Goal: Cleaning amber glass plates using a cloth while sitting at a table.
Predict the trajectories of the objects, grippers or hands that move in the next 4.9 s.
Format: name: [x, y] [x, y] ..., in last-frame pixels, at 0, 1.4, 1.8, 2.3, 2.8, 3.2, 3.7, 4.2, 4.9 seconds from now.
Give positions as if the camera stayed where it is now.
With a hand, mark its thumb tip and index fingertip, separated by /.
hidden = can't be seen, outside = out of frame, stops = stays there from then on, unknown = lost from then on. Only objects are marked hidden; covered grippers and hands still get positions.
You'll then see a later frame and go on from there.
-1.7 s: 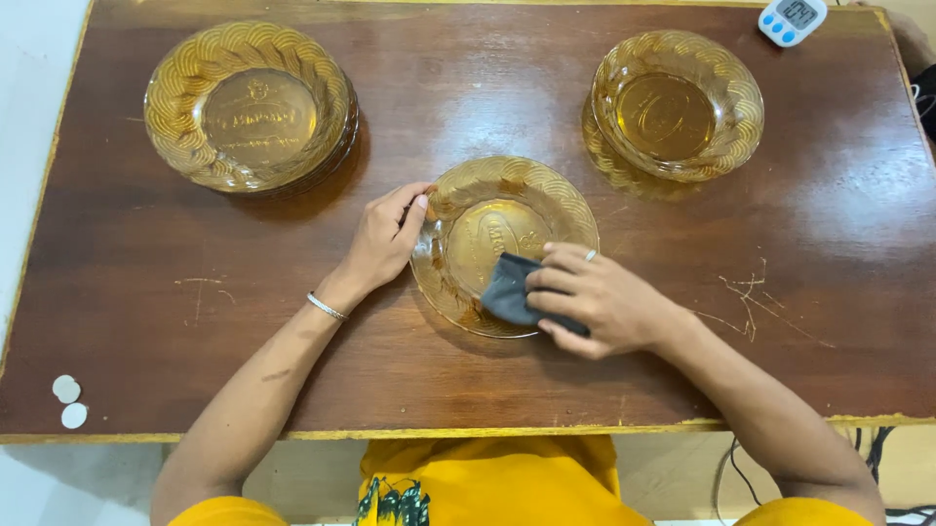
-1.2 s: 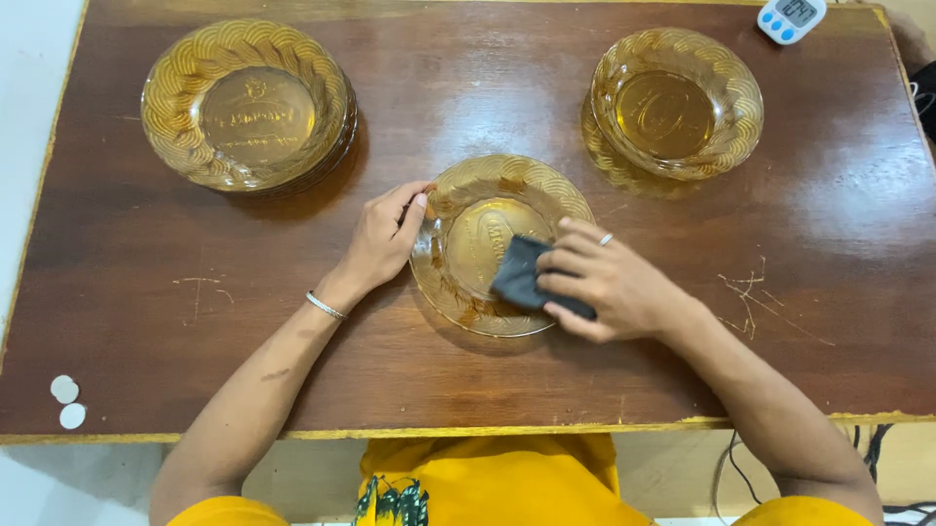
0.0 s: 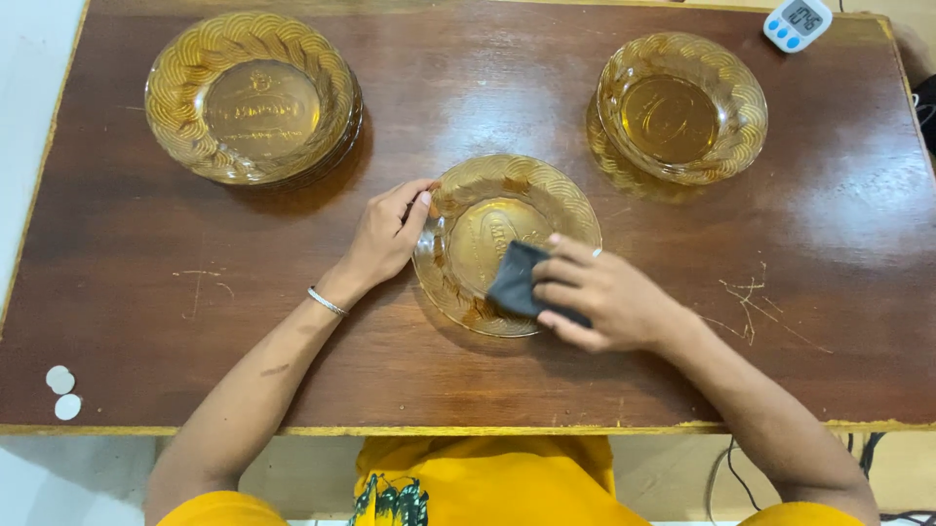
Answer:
dark gray cloth: [518, 281] [513, 280] [517, 278] [514, 279] [519, 274] [510, 286] [514, 284] [519, 277] [528, 264]
right hand: [546, 312]/[542, 289] [549, 301]/[541, 286] [550, 296]/[544, 282] [548, 300]/[541, 285] [550, 294]/[546, 281] [544, 310]/[538, 293] [547, 305]/[539, 288] [548, 300]/[543, 279] [552, 294]/[547, 277]

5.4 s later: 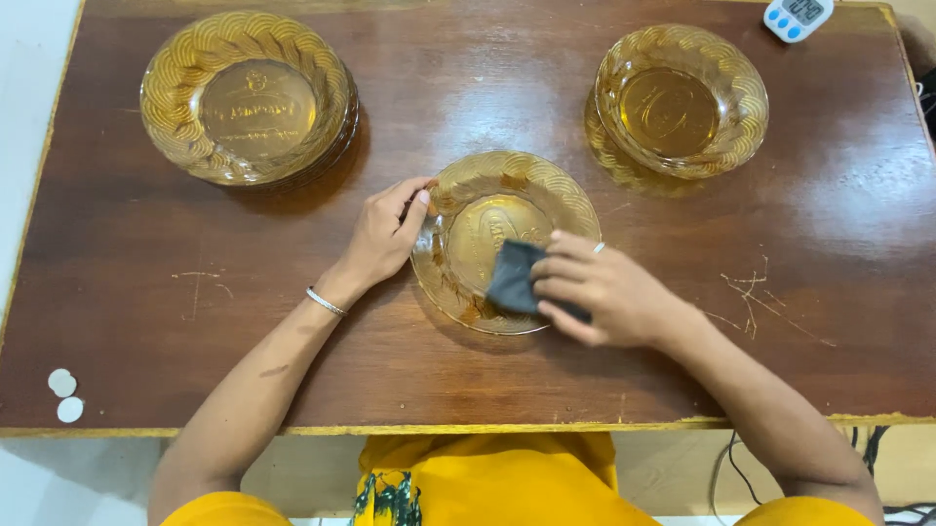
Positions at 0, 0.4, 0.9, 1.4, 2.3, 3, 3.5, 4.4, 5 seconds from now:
dark gray cloth: [516, 278] [532, 253] [521, 270] [515, 277] [527, 263] [536, 246] [543, 240] [535, 249] [541, 240]
left hand: [426, 195]/[433, 180] [426, 195]/[434, 180] [426, 195]/[434, 180] [425, 195]/[434, 180] [426, 195]/[434, 180] [424, 196]/[432, 181] [426, 195]/[433, 181] [418, 195]/[415, 164] [507, 377]/[517, 368]
right hand: [546, 304]/[541, 285] [553, 286]/[550, 269] [547, 298]/[543, 281] [543, 305]/[539, 285] [547, 297]/[544, 273] [555, 283]/[554, 261] [559, 276]/[559, 254] [554, 286]/[552, 266] [559, 275]/[558, 255]

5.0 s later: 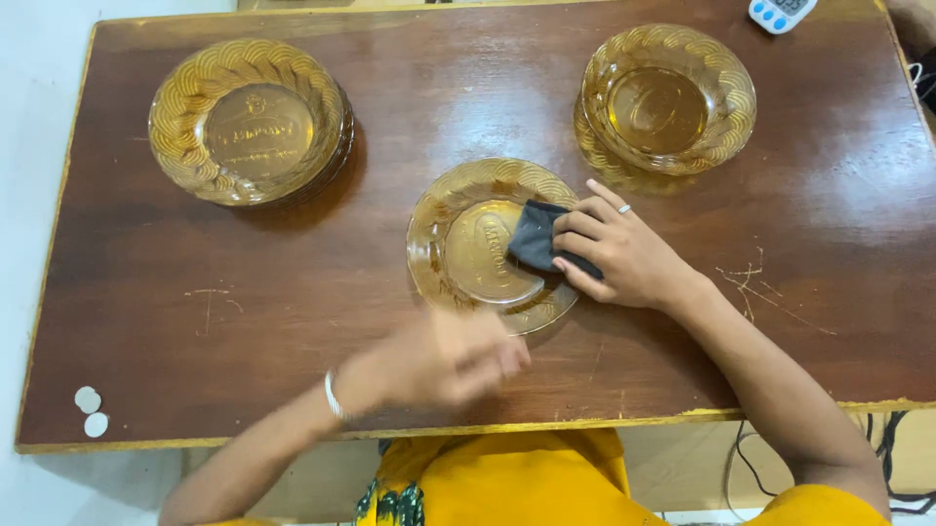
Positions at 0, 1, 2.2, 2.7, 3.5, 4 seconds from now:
dark gray cloth: [538, 238] [535, 244] [517, 263] [518, 245] [498, 278] [504, 268]
left hand: [506, 372]/[516, 364] [440, 493]/[452, 468] [447, 462]/[446, 437] [353, 406]/[358, 400] [419, 202]/[430, 181] [427, 225]/[444, 179]
right hand: [557, 272]/[555, 252] [554, 281]/[552, 266] [544, 293]/[540, 274] [543, 289]/[529, 255] [536, 311]/[505, 279] [543, 290]/[518, 262]

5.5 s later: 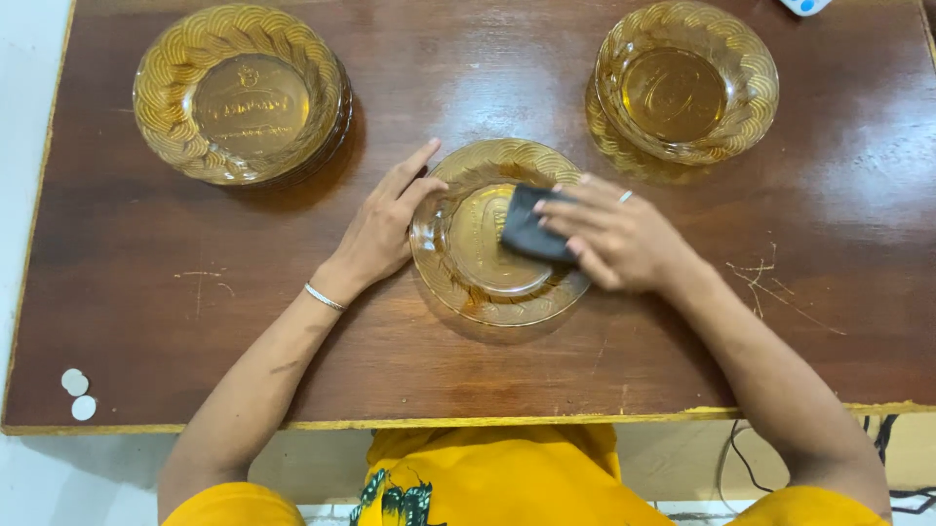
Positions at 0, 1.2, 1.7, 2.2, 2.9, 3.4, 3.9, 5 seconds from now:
dark gray cloth: [534, 225] [503, 243] [513, 240] [532, 219] [516, 242] [515, 244] [517, 238] [556, 187]
amber glass plate: [503, 232] [516, 195] [522, 199] [521, 201] [523, 202] [525, 203] [523, 198] [517, 197]
left hand: [434, 212]/[442, 183] [429, 227]/[451, 190] [446, 236]/[456, 212] [445, 240]/[451, 210] [457, 257]/[465, 198] [466, 287]/[466, 195] [468, 283]/[462, 204] [464, 274]/[462, 208]
right hand: [564, 253]/[541, 225] [527, 285]/[515, 249] [541, 272]/[533, 242] [555, 251]/[548, 227] [538, 268]/[536, 250] [536, 275]/[533, 254] [544, 260]/[541, 243] [565, 225]/[563, 214]

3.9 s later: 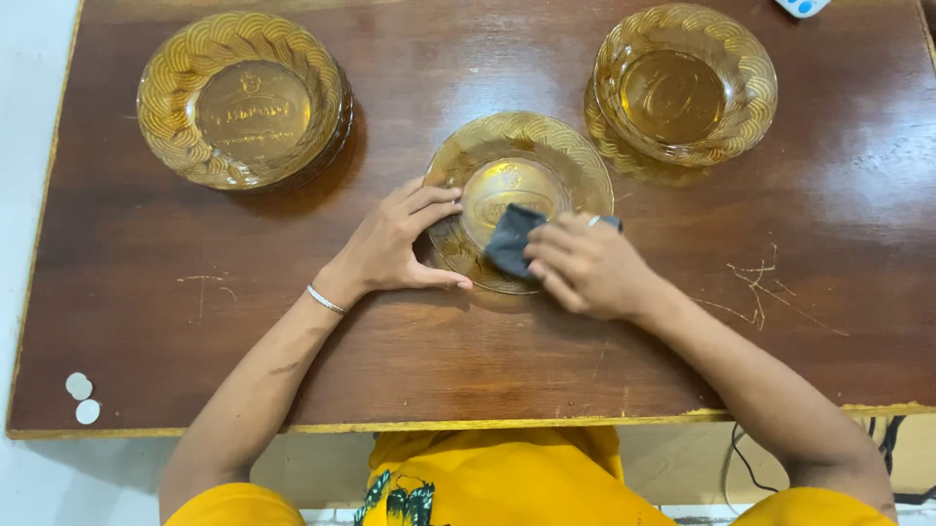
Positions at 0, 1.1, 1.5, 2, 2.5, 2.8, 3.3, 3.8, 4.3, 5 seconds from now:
dark gray cloth: [513, 241] [551, 191] [556, 181] [551, 183] [552, 187] [521, 212] [535, 197] [547, 182] [543, 180] [498, 235]
amber glass plate: [519, 202] [513, 201] [512, 192] [516, 194] [508, 194] [495, 196] [487, 193] [487, 195] [490, 194] [497, 200]
left hand: [465, 287]/[458, 208] [461, 278]/[458, 212] [461, 271]/[456, 214] [461, 273]/[455, 213] [461, 268]/[447, 164] [449, 257]/[442, 173] [445, 258]/[440, 181] stops
right hand: [540, 263]/[537, 246] [560, 228]/[559, 217] [564, 224]/[563, 209] [554, 243]/[555, 202] [555, 252]/[561, 218] [535, 266]/[538, 236] [541, 257]/[541, 223] [541, 247]/[547, 212] [549, 241]/[542, 208] [521, 290]/[508, 251]

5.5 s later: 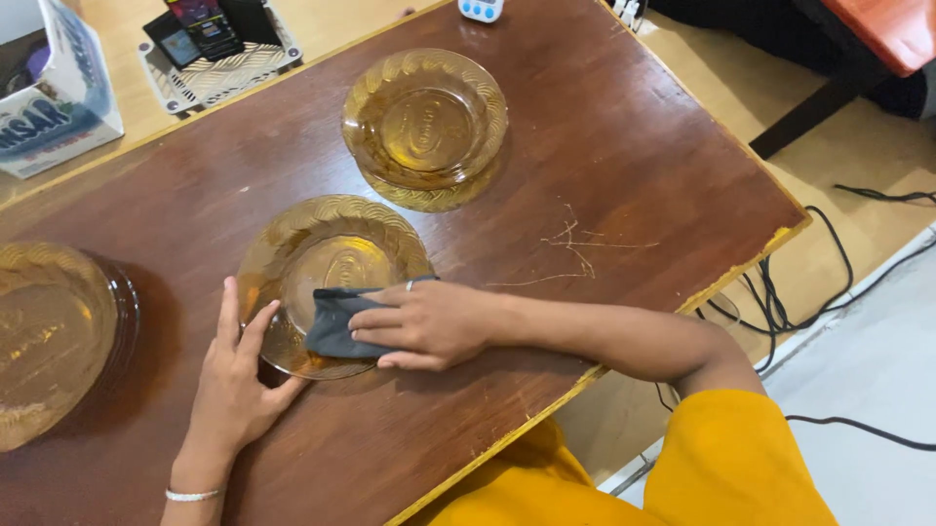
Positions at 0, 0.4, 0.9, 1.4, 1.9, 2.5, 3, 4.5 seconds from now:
dark gray cloth: [341, 323] [347, 305] [346, 288] [350, 288] [342, 290] [336, 315] [339, 315] [351, 321]
left hand: [311, 367]/[272, 301] [312, 368]/[275, 304] [312, 363]/[275, 301] [320, 375]/[273, 301] [310, 376]/[243, 297] [300, 370]/[278, 306] [307, 363]/[269, 296] [316, 369]/[265, 297]
right hand: [386, 362]/[366, 331] [387, 337]/[369, 305] [384, 324]/[371, 294] [386, 323]/[375, 298] [380, 323]/[371, 299] [377, 349]/[362, 324] [383, 347]/[365, 322] [394, 349]/[371, 323]

